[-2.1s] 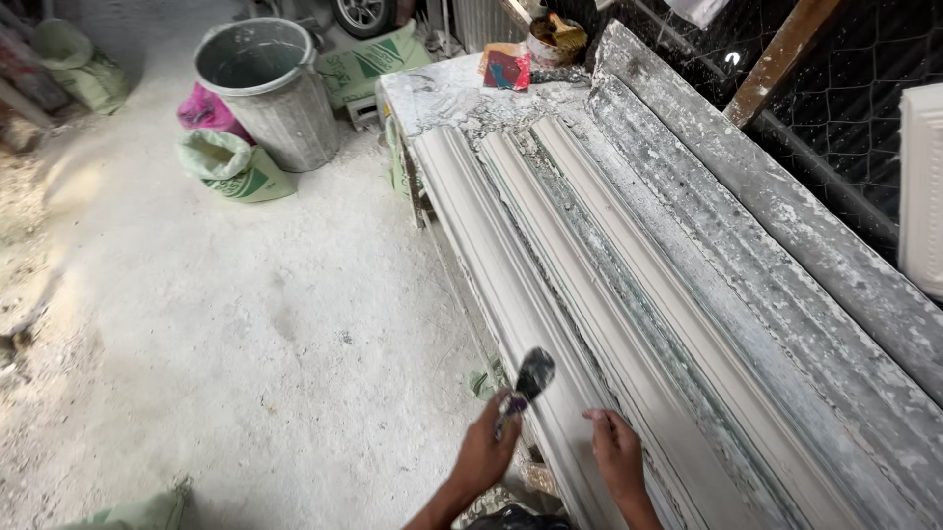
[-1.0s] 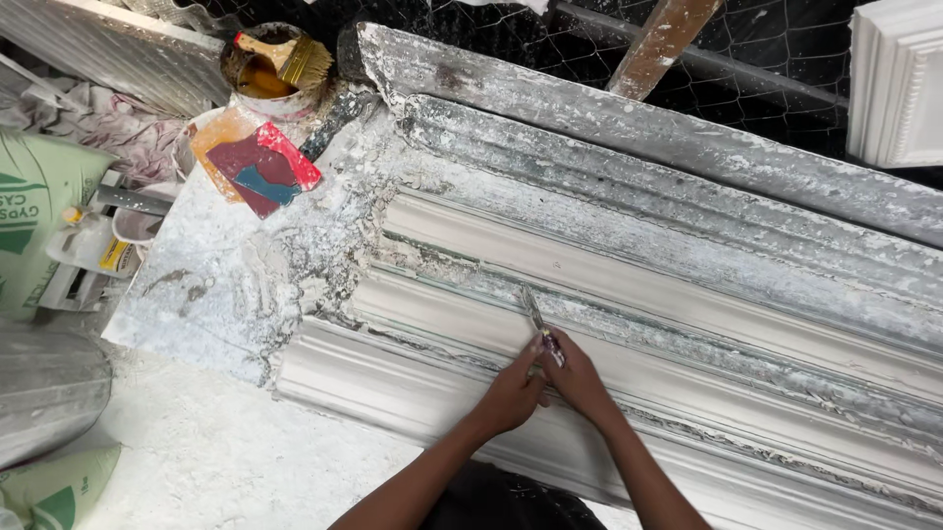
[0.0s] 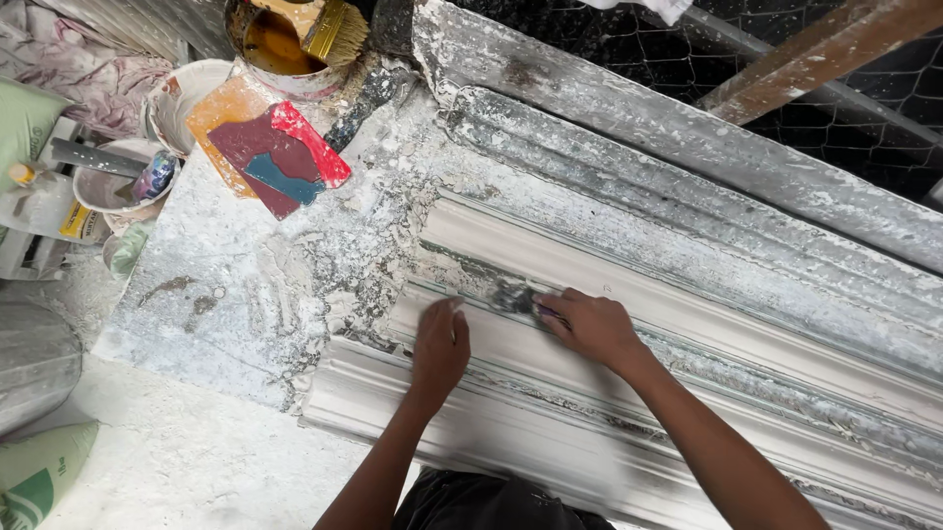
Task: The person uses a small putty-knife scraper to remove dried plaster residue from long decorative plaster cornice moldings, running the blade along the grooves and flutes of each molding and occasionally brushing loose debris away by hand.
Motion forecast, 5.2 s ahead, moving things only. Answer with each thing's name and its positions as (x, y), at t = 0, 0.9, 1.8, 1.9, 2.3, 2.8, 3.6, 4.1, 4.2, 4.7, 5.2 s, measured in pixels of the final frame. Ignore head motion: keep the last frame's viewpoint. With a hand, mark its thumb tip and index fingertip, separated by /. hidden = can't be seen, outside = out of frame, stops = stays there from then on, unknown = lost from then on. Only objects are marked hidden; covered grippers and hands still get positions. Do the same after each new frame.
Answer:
small putty-knife scraper with purple handle: (535, 306) (536, 317) (435, 261) (468, 267) (424, 240) (424, 219) (436, 156) (441, 194) (451, 203) (494, 269) (503, 263)
left hand: (459, 311)/(461, 297) (440, 223)/(414, 194) (376, 257)/(359, 238) (382, 266)/(370, 248) (405, 286)/(397, 266) (414, 296)/(405, 277) (454, 161)/(428, 162) (444, 210)/(422, 202) (458, 219)/(440, 211) (482, 272)/(506, 264) (504, 273)/(514, 262)
right hand: (544, 319)/(538, 300) (551, 338)/(546, 312) (442, 275)/(438, 261) (479, 282)/(478, 271) (429, 253)/(430, 239) (425, 229)/(429, 215) (681, 368)/(695, 354) (669, 371)/(690, 354) (668, 371)/(688, 352) (663, 371)/(679, 350) (696, 379)/(712, 363)

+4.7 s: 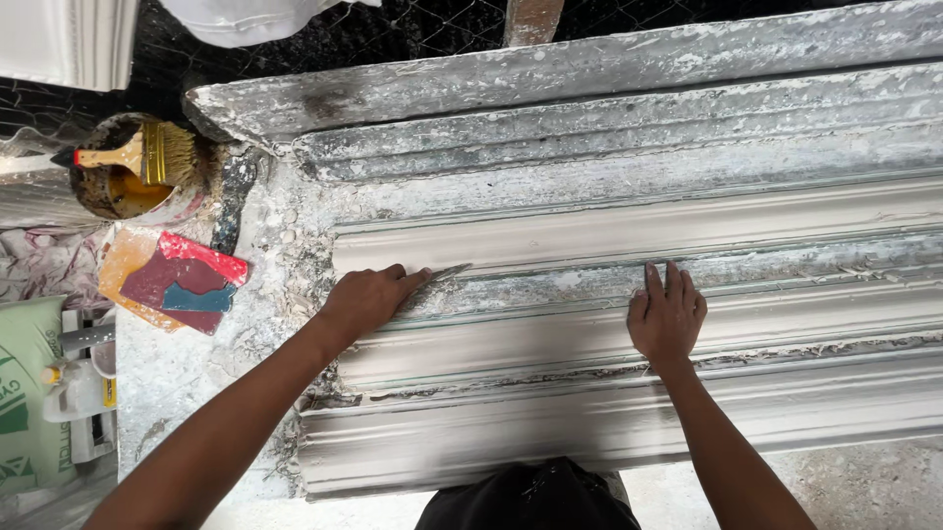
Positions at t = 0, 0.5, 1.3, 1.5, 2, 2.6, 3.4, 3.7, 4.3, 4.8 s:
small putty-knife scraper with purple handle: (421, 281) (425, 273) (445, 263) (444, 258) (469, 273) (437, 270) (668, 244) (534, 258) (638, 240) (727, 234)
left hand: (410, 291)/(432, 271) (427, 282)/(438, 265) (440, 266)/(442, 263) (439, 269)/(441, 261) (439, 278)/(464, 257) (445, 279)/(462, 258) (635, 249)/(640, 242) (529, 264)/(548, 244) (632, 251)/(627, 233) (719, 239)/(716, 224)
right hand: (644, 293)/(651, 266) (681, 286)/(692, 262) (687, 288)/(702, 263) (688, 290)/(701, 263) (688, 289)/(705, 262) (682, 287)/(705, 265) (686, 287)/(704, 266) (678, 287)/(696, 274) (793, 281)/(816, 262) (891, 252)/(912, 237)

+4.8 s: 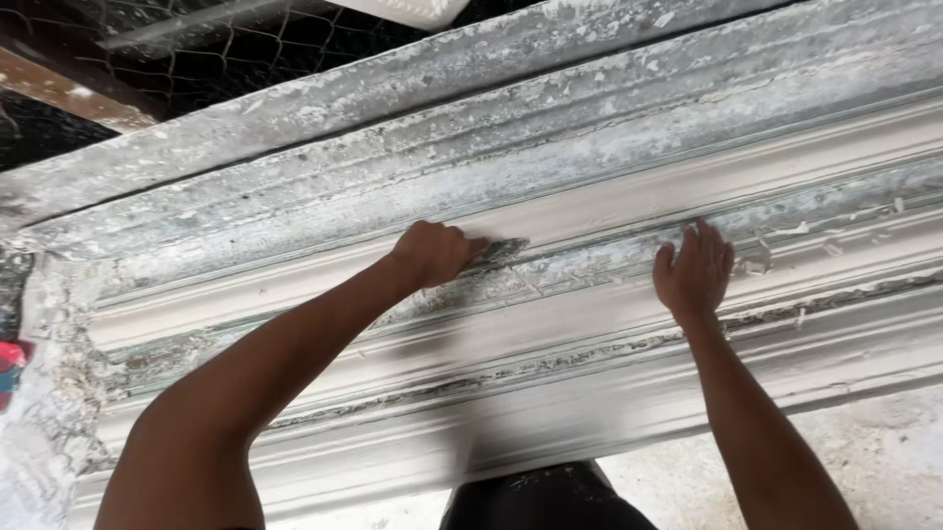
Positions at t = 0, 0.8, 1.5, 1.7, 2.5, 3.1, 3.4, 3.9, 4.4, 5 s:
small putty-knife scraper with purple handle: (486, 252) (446, 263) (564, 227) (623, 219) (610, 223) (654, 213) (819, 171) (840, 162) (848, 166) (940, 142)
left hand: (472, 259)/(479, 243) (438, 272)/(450, 251) (557, 239)/(564, 216) (608, 233)/(615, 211) (617, 230)/(623, 206) (643, 220)/(649, 199) (800, 179)/(801, 165) (810, 179)/(810, 161) (819, 180)/(841, 159) (889, 160)/(914, 132)
right hand: (664, 244)/(685, 225) (665, 247)/(684, 226) (803, 217)/(831, 188) (815, 210)/(841, 187) (819, 213)/(845, 189) (812, 218)/(839, 193) (807, 219)/(841, 190) outside outside outside

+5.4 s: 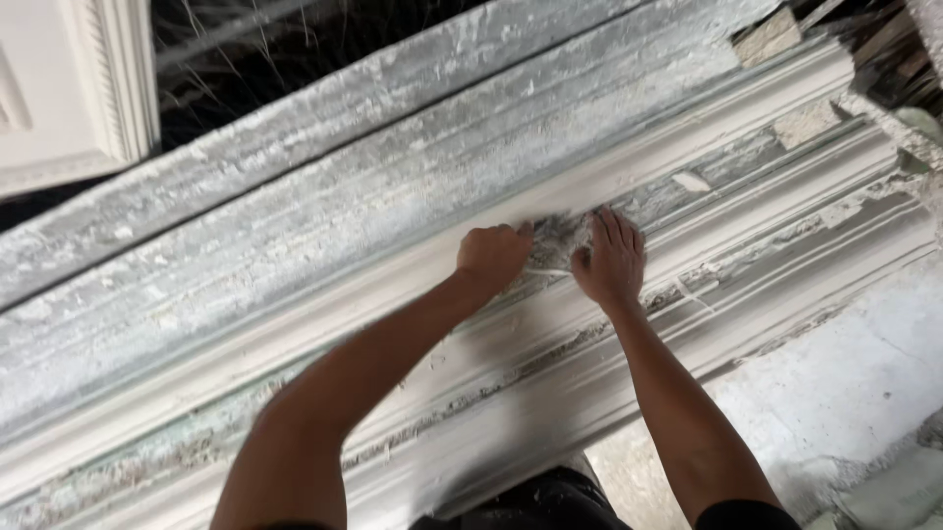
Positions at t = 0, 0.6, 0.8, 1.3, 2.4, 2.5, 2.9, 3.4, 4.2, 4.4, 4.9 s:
small putty-knife scraper with purple handle: (536, 234) (504, 246) (562, 226) (560, 221) (604, 167) (519, 225) (384, 424) outside outside outside outside
left hand: (496, 255)/(508, 232) (501, 258)/(516, 229) (524, 241)/(539, 214) (544, 243)/(559, 214) (610, 193)/(595, 160) (532, 243)/(510, 220) (405, 431)/(378, 428) outside outside outside outside
right hand: (584, 247)/(594, 212) (582, 246)/(601, 207) (576, 248)/(607, 210) (676, 211)/(699, 174) (754, 167)/(752, 156) (755, 156)/(749, 149) (544, 199)/(542, 192) outside outside outside outside

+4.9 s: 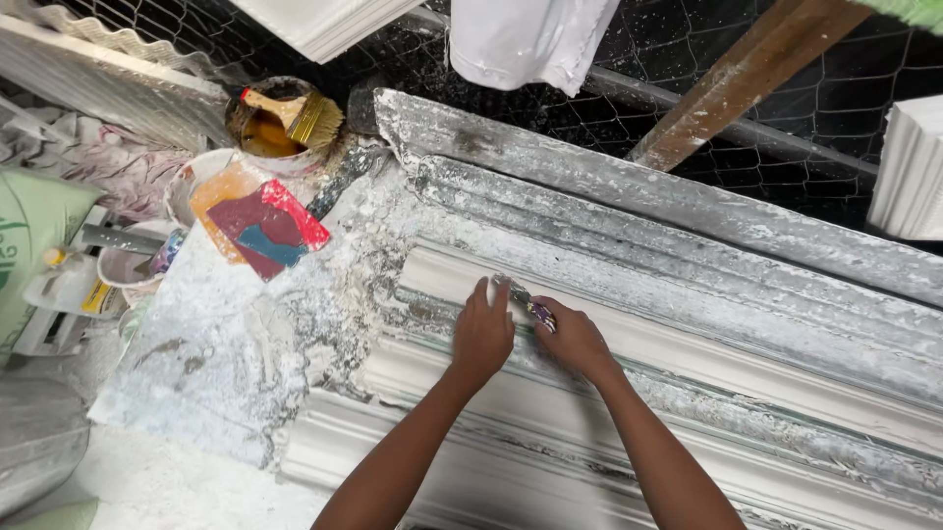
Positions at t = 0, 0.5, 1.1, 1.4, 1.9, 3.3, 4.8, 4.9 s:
small putty-knife scraper with purple handle: (528, 302) (492, 288) (434, 272) (532, 281) (509, 279) (516, 286) (548, 297) (579, 308)
left hand: (506, 317)/(502, 283) (472, 292)/(478, 288) (417, 289)/(424, 265) (458, 298)/(436, 271) (448, 298)/(435, 270) (500, 285)/(514, 279) (514, 292)/(546, 297) (542, 302)/(572, 302)
right hand: (535, 326)/(533, 300) (496, 298)/(493, 284) (440, 285)/(442, 281) (527, 277)/(525, 293) (513, 288)/(512, 293) (688, 418)/(711, 402) (677, 415)/(705, 397) (678, 414)/(704, 397)

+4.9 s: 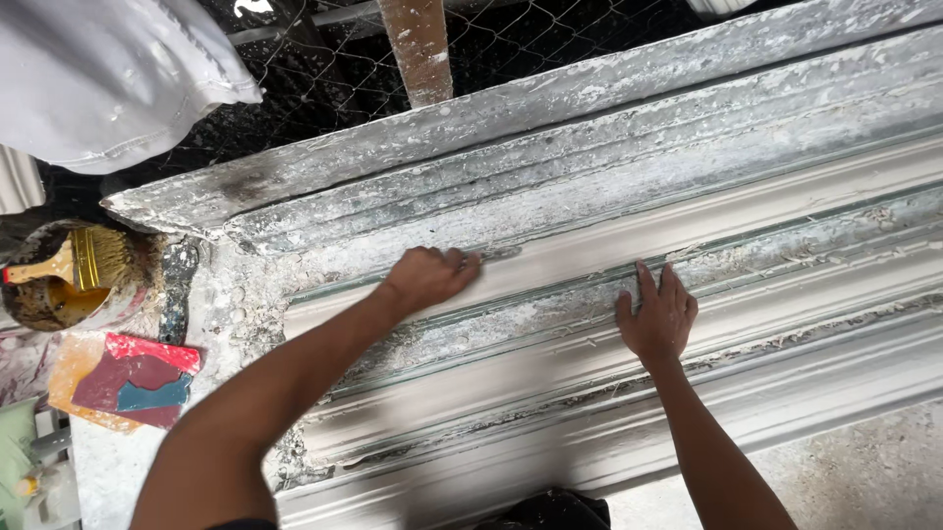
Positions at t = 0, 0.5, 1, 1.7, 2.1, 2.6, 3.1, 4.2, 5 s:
small putty-knife scraper with purple handle: (474, 259) (466, 266) (490, 267) (487, 265) (491, 264) (490, 265) (519, 250) (564, 235) (524, 245)
left hand: (436, 275)/(464, 257) (433, 281)/(465, 265) (460, 287)/(480, 264) (454, 283)/(481, 263) (461, 288)/(482, 262) (467, 279)/(493, 261) (494, 264)/(511, 248) (530, 248)/(552, 232) (509, 257)/(541, 239)
right hand: (624, 294)/(640, 263) (627, 300)/(640, 269) (628, 302)/(642, 270) (627, 300)/(640, 270) (628, 301)/(639, 270) (626, 302)/(640, 270) (626, 300)/(641, 269) (594, 303)/(613, 271) (728, 266)/(748, 232)

